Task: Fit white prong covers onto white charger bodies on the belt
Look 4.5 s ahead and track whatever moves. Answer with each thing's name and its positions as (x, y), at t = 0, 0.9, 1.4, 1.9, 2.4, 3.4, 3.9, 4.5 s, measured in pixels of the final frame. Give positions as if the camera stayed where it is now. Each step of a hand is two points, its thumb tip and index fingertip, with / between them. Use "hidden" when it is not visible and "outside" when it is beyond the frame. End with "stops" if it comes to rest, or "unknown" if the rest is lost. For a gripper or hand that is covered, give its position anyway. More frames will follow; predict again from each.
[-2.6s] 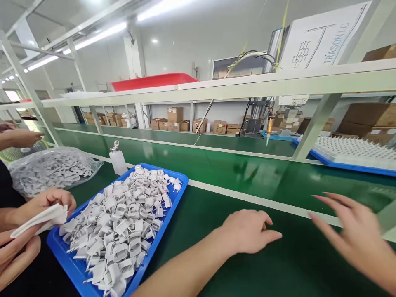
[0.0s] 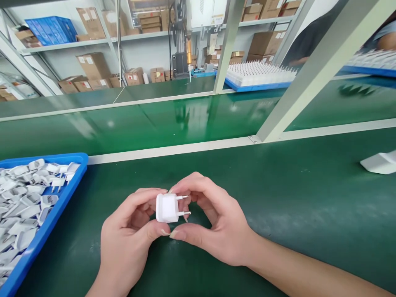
white two-pin charger plug: (168, 207) (170, 215) (177, 213) (182, 201) (176, 209) (168, 198) (169, 201) (180, 210)
left hand: (174, 218)/(166, 195) (181, 227)/(172, 199) (169, 215)/(194, 216) (148, 200)/(159, 223) (160, 210)/(170, 226) (159, 208)/(162, 186) (161, 211)/(165, 190) (170, 218)/(174, 197)
right hand: (170, 235)/(173, 195) (173, 236)/(168, 201) (174, 216)/(177, 207) (181, 207)/(185, 196) (172, 219)/(173, 210) (171, 211)/(168, 186) (174, 213)/(168, 191) (189, 187)/(179, 192)

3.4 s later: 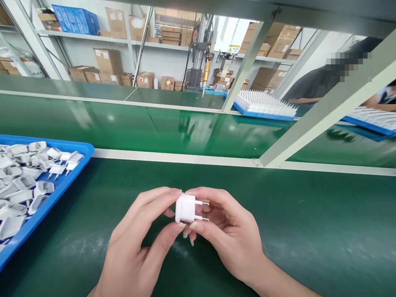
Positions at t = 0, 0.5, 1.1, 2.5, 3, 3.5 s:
white two-pin charger plug: (186, 209) (188, 213) (196, 223) hidden hidden hidden
left hand: (171, 217)/(181, 196) (174, 222)/(183, 200) (182, 230)/(190, 208) unknown
right hand: (189, 224)/(190, 197) (197, 227)/(190, 202) (210, 202)/(198, 205) unknown

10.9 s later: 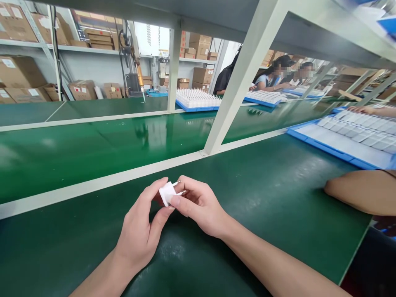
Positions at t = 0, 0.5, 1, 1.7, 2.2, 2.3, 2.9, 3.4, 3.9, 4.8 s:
white two-pin charger plug: (168, 193) (170, 202) (173, 204) (168, 193) (167, 195) (167, 195) (167, 193) (172, 197) (165, 190) (171, 192)
left hand: (166, 204)/(166, 181) (168, 208)/(170, 187) (171, 213)/(172, 191) (171, 197)/(166, 189) (160, 193)/(167, 199) (159, 192)/(167, 199) (161, 189)/(168, 205) (169, 190)/(174, 210) (160, 184)/(166, 201) (165, 188)/(172, 202)
right hand: (168, 198)/(176, 204) (188, 182)/(183, 210) (183, 182)/(184, 213) (178, 174)/(191, 204) (177, 175)/(192, 208) (176, 176)/(192, 208) (164, 193)/(174, 207) (172, 181)/(176, 207) (166, 190)/(170, 199) (175, 177)/(175, 199)

